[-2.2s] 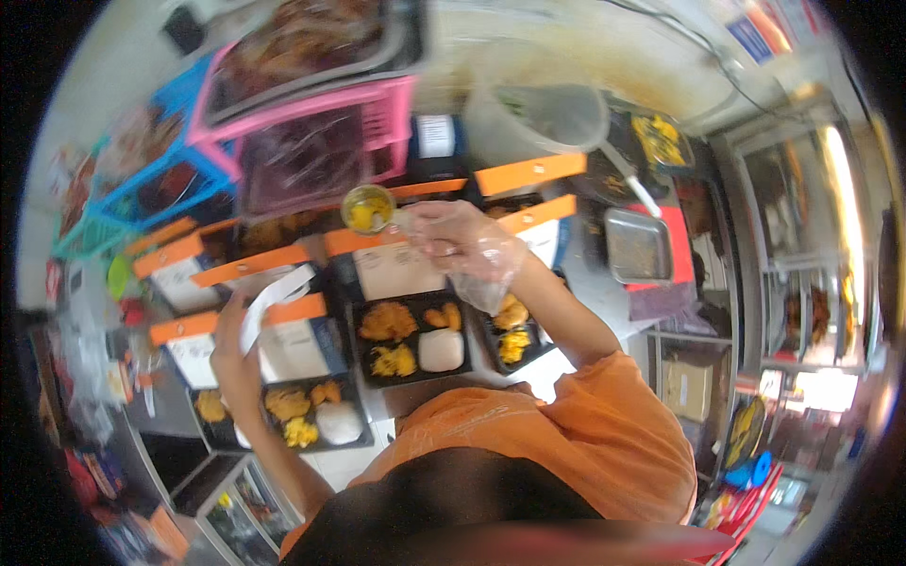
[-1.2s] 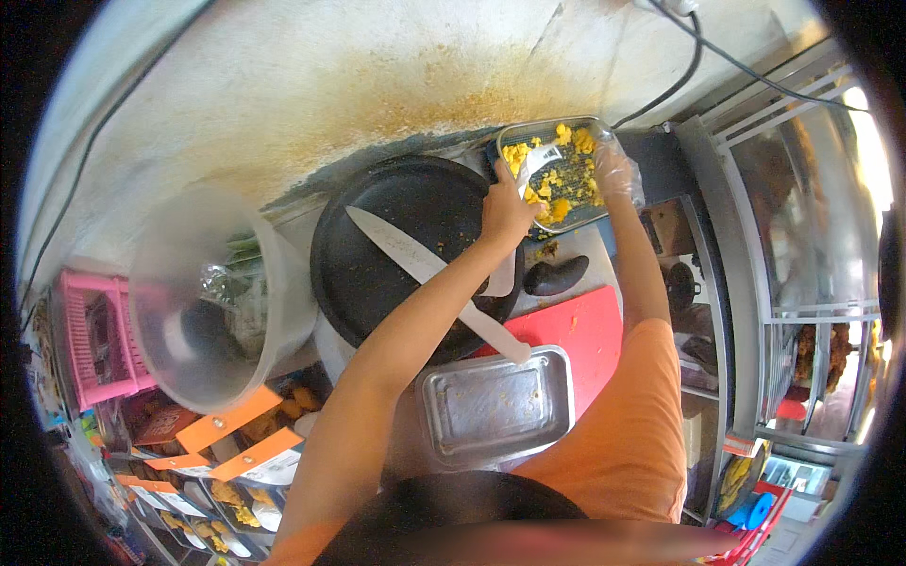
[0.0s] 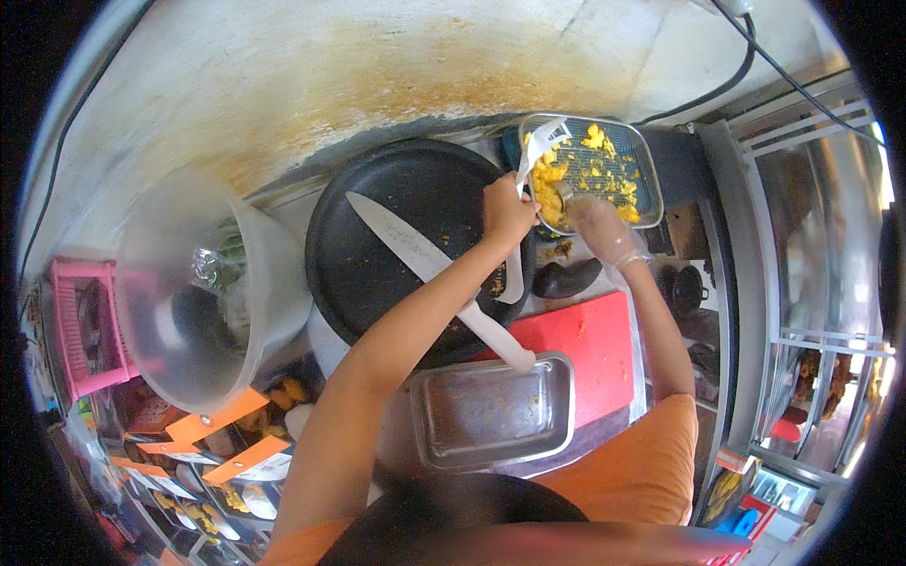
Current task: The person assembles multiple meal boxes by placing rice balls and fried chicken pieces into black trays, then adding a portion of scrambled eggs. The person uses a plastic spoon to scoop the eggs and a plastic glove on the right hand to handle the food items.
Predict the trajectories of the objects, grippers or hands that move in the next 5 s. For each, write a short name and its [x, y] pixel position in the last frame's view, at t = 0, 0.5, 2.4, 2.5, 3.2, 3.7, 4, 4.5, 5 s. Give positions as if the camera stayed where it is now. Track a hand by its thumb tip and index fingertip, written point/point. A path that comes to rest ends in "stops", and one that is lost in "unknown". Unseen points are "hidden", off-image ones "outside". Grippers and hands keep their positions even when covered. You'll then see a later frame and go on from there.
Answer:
small metal scoop: [565, 195] [573, 218] [126, 446] [127, 443] [130, 432] [133, 493] [162, 513] [181, 512] [166, 502]
white paper receipt: [538, 146] [549, 153] [159, 501] [158, 500] [142, 480] [167, 516] [188, 521] [184, 518] [155, 524]
meal box with orange-edged lid: hidden hidden [205, 517] [203, 516] [198, 500] stops
meal box with orange-edged lid: hidden hidden [137, 460] [137, 460] [143, 466] [137, 434] stops
left hand: [537, 205]/[526, 184] [536, 203]/[528, 178] [158, 511]/[150, 490] [157, 509]/[147, 487] [137, 487]/[134, 474] [175, 527]/[177, 531] [197, 527]/[200, 518] [193, 522]/[193, 513] [186, 517]/[187, 510]
right hand: [578, 214]/[577, 213] [590, 218]/[581, 218] [139, 488]/[128, 464] [139, 485]/[130, 462] [136, 469]/[124, 436] [127, 496]/[135, 489] [166, 515]/[169, 512] [187, 509]/[184, 505] [175, 504]/[178, 503]

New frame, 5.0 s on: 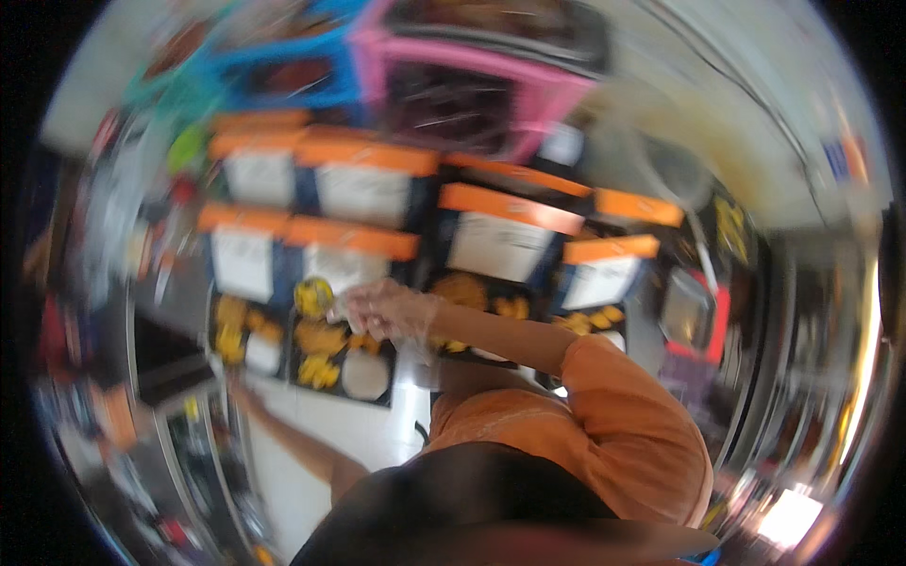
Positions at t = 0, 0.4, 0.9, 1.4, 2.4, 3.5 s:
small metal scoop: [316, 297] [720, 226] [713, 232] [708, 236] [717, 235] [752, 232]
white paper receipt: [228, 329] [278, 252] [726, 209] [718, 217] [715, 208] [581, 266]
left hand: [217, 357]/[217, 351] [371, 271]/[346, 245] [718, 226]/[712, 224] [711, 234]/[706, 237] [710, 230]/[708, 232] [600, 285]/[590, 277]
right hand: [346, 303]/[338, 307] [721, 258]/[715, 248] [736, 255]/[734, 258] [721, 241]/[718, 241] [720, 240]/[719, 238] [759, 244]/[749, 232]

